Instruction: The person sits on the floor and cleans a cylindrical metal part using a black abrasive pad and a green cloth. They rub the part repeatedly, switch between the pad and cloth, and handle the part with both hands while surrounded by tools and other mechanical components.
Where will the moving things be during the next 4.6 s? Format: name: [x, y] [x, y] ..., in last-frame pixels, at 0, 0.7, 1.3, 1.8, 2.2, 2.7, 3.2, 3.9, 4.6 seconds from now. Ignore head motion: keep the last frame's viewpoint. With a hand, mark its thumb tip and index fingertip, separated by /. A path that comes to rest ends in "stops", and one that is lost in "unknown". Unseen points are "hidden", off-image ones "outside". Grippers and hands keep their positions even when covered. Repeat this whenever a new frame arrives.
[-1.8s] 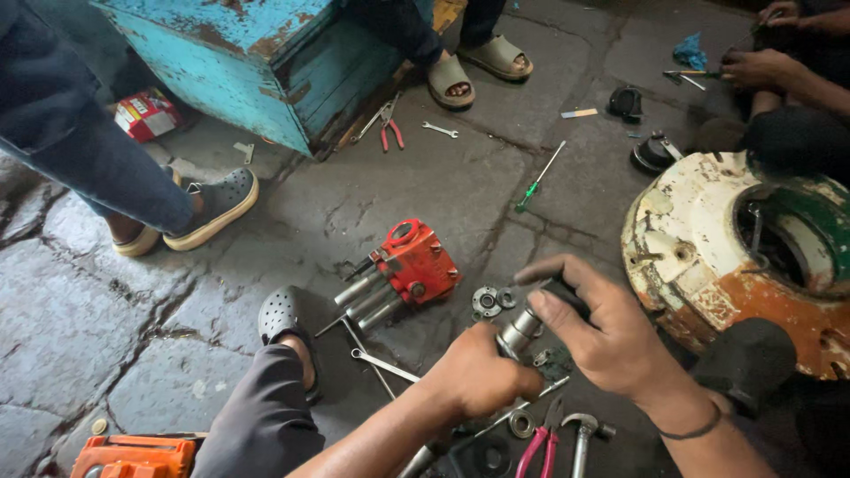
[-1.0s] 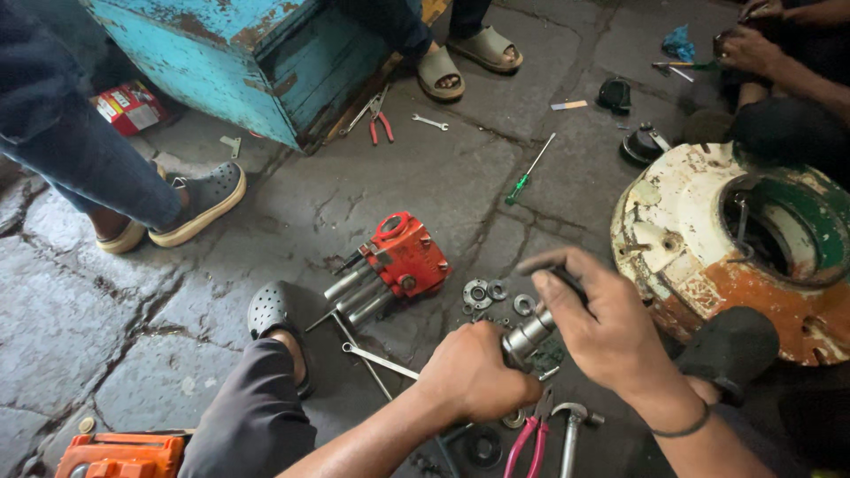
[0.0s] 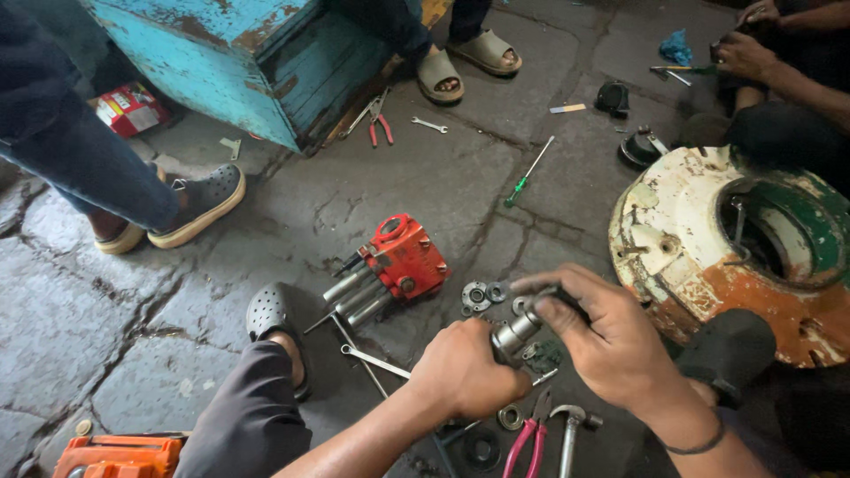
cylindrical steel shaft: [473, 373] [471, 367] [463, 330] [455, 319] [456, 320] [444, 301] [435, 291] [448, 285] [434, 286]
black abrasive pad: [563, 301] [558, 293] [552, 288] [559, 266] [561, 264] [594, 273] [586, 264] [553, 285] [557, 283]
left hand: [515, 379]/[488, 368] [512, 374]/[490, 357] [496, 344]/[484, 323] [491, 334]/[496, 308] [490, 332]/[486, 313] [484, 303]/[477, 288] [444, 238]/[440, 245] [472, 244]/[463, 252] [454, 241]/[447, 248]
right hand: [536, 302]/[521, 287] [539, 283]/[527, 270] [528, 278]/[518, 261] [543, 259]/[539, 241] [572, 239]/[556, 231] [586, 267]/[588, 244] [578, 260]/[579, 236] [544, 287]/[541, 264] [551, 280]/[561, 265]

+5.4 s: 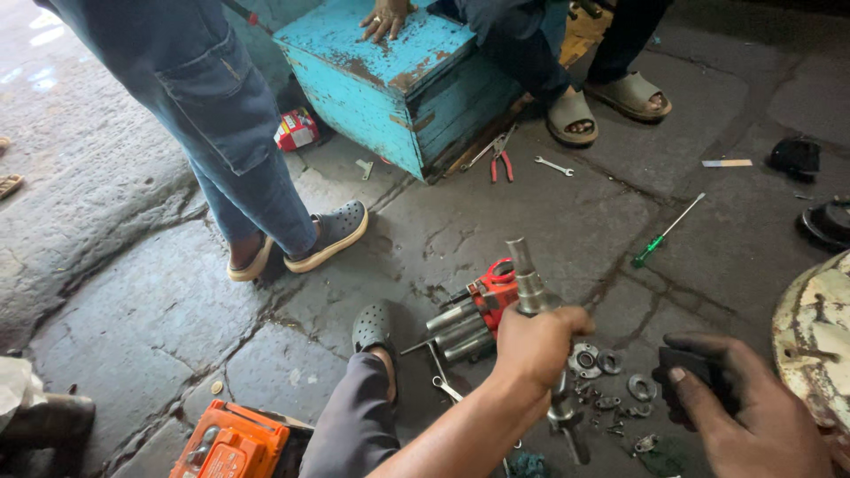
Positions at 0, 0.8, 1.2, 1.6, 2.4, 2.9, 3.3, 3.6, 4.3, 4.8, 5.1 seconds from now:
cylindrical steel shaft: [547, 348] [553, 349] [526, 342] [551, 373] [582, 442] [575, 429] [580, 425] [574, 423] [573, 424] [572, 409] [569, 406]
black abrasive pad: [688, 378] [696, 391] [689, 389] [686, 380] [695, 376] [693, 389] [693, 383] [694, 398] [688, 373] [683, 379] [684, 385]
left hand: [585, 318]/[571, 322] [601, 345]/[577, 331] [577, 336]/[567, 332] [631, 383]/[597, 368] [649, 397]/[599, 444] [668, 428]/[616, 456] [670, 442]/[620, 454] [670, 448]/[634, 443] [656, 453]/[619, 435] [654, 442]/[614, 435] [652, 440]/[611, 423]
right hand: [680, 378]/[687, 360] [687, 391]/[689, 372] [676, 390]/[684, 361] [682, 383]/[689, 348] [674, 378]/[658, 346] [669, 377]/[641, 348] [672, 374]/[650, 346] [676, 389]/[654, 360] [673, 369]/[661, 351] [663, 369]/[638, 336] [663, 372]/[644, 339]

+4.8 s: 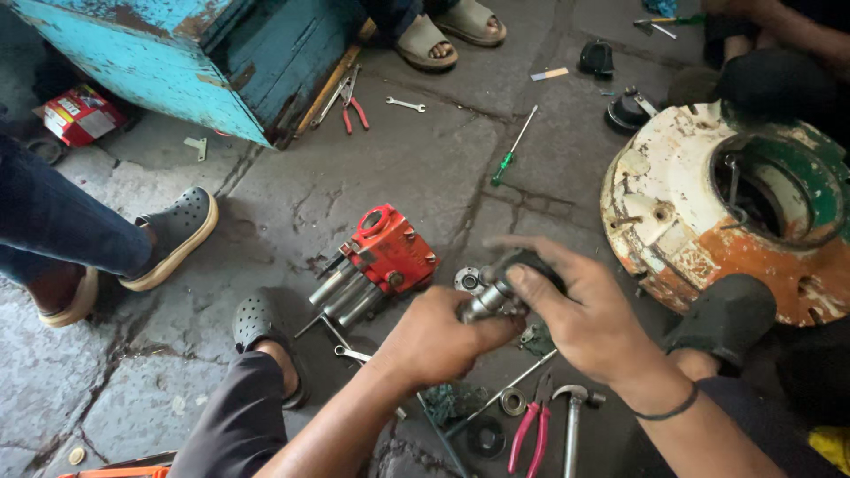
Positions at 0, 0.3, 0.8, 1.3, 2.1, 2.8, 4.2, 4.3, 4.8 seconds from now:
cylindrical steel shaft: [452, 332] [449, 330] [423, 336] [415, 334] [402, 332] [406, 327] [377, 298] [378, 298] [431, 339]
green cloth: [452, 402] [452, 402] [452, 402] [452, 402] [452, 402] [452, 402] [471, 345] [501, 324] [511, 304]
left hand: [517, 333]/[492, 341] [516, 332]/[487, 332] [502, 332]/[465, 325] [491, 323]/[459, 314] [487, 331]/[447, 319] [490, 332]/[447, 318] [444, 257]/[413, 267] [445, 259]/[413, 268] [494, 320]/[475, 311]
right hand: [510, 269]/[487, 248] [511, 272]/[493, 249] [515, 268]/[499, 246] [508, 279]/[494, 247] [511, 264]/[506, 241] [531, 256]/[520, 236] [506, 341]/[500, 333] [538, 310]/[535, 300] [488, 285]/[499, 265]

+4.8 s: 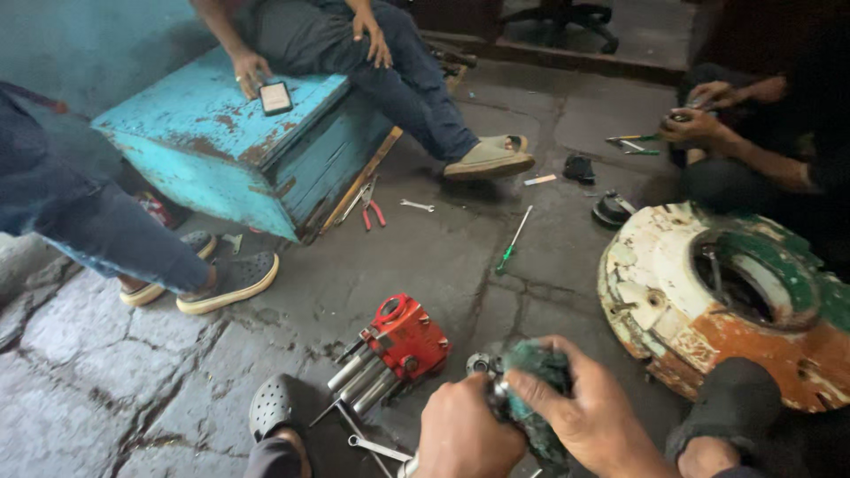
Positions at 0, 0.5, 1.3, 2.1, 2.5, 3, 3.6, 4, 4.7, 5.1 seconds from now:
cylindrical steel shaft: [458, 425] [458, 428] [433, 408] [434, 429] [434, 427] [428, 432] [436, 432] [434, 430] [427, 431] [435, 435]
green cloth: [537, 392] [538, 418] [549, 353] [521, 397] [538, 379] [502, 404] [528, 373] [523, 374] [526, 380] [521, 415]
left hand: [517, 406]/[498, 398] [520, 433]/[499, 418] [488, 377]/[466, 383] [498, 427]/[473, 417] [499, 428]/[473, 418] [495, 430]/[472, 419] [504, 428]/[476, 422] [501, 425]/[473, 416] [497, 441]/[470, 426] [501, 447]/[478, 431]
right hand: [510, 372]/[518, 353] [517, 389]/[525, 381] [554, 327]/[545, 311] [514, 406]/[500, 363] [529, 344]/[544, 321] [499, 417]/[496, 365] [506, 382]/[525, 342] [514, 396]/[516, 341] [501, 380]/[508, 369] [521, 435]/[499, 389]

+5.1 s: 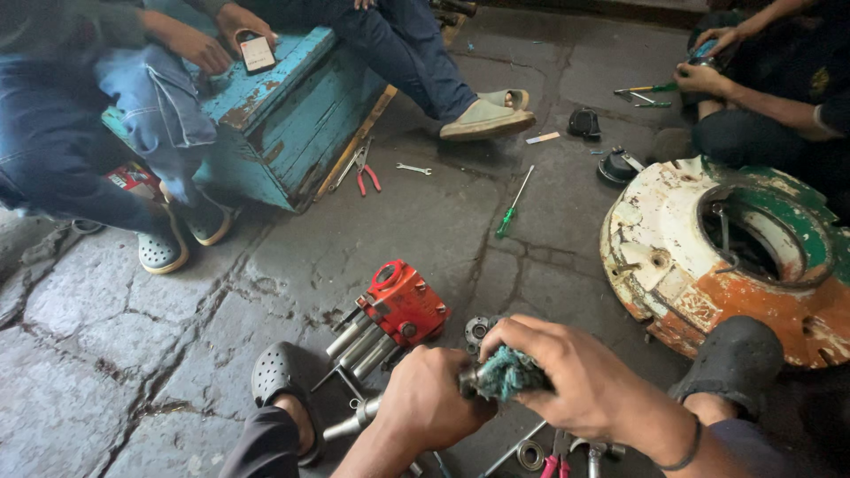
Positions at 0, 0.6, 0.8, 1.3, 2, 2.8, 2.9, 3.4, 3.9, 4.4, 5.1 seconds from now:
cylindrical steel shaft: [425, 394] [421, 392] [421, 390] [437, 392] [456, 401] [450, 397] [454, 396] [454, 393] [461, 400] [460, 396] [449, 402]
green cloth: [510, 373] [511, 330] [511, 339] [582, 287] [516, 336] [498, 333] [503, 337] [564, 281] [532, 299] [512, 327] [504, 343]
left hand: [492, 404]/[469, 390] [485, 383]/[460, 376] [488, 391]/[462, 384] [498, 389]/[470, 394] [506, 397]/[484, 390] [504, 383]/[488, 374] [503, 389]/[486, 378] [508, 384]/[490, 385] [512, 391]/[487, 390] [508, 391]/[487, 388] [502, 394]/[482, 388]
right hand: [509, 392]/[487, 347] [494, 338]/[511, 321] [496, 347]/[508, 331] [561, 290]/[563, 264] [506, 337]/[511, 327] [475, 351]/[492, 326] [493, 346]/[503, 325] [560, 272]/[538, 251] [502, 306]/[513, 289] [501, 337]/[497, 302] [508, 362]/[500, 316]

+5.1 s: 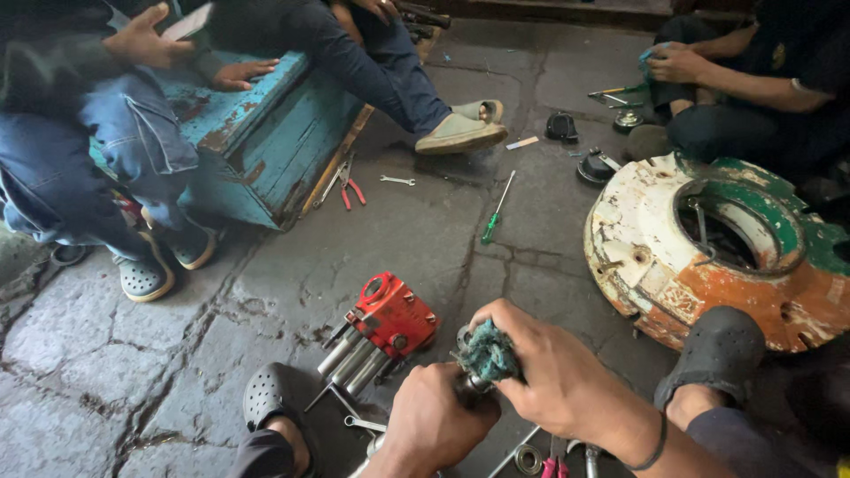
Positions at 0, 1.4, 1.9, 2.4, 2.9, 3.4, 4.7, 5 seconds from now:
cylindrical steel shaft: [438, 414] [429, 416] [421, 408] [418, 405] [415, 402] [418, 401] [409, 394] [403, 394]
green cloth: [487, 352] [499, 354] [501, 345] [508, 354] [519, 353] [493, 349] [512, 347] [500, 407]
left hand: [490, 403]/[470, 397] [489, 413]/[471, 402] [480, 406]/[462, 397] [475, 410]/[454, 400] [471, 412]/[454, 399] [477, 404]/[457, 392] [463, 382]/[440, 378] [460, 381]/[436, 376]
right hand: [492, 371]/[482, 325] [496, 358]/[485, 363] [482, 387]/[482, 362] [493, 396]/[498, 378] [507, 387]/[501, 368] [488, 389]/[471, 341] [486, 362]/[502, 323] [497, 448]/[494, 424]

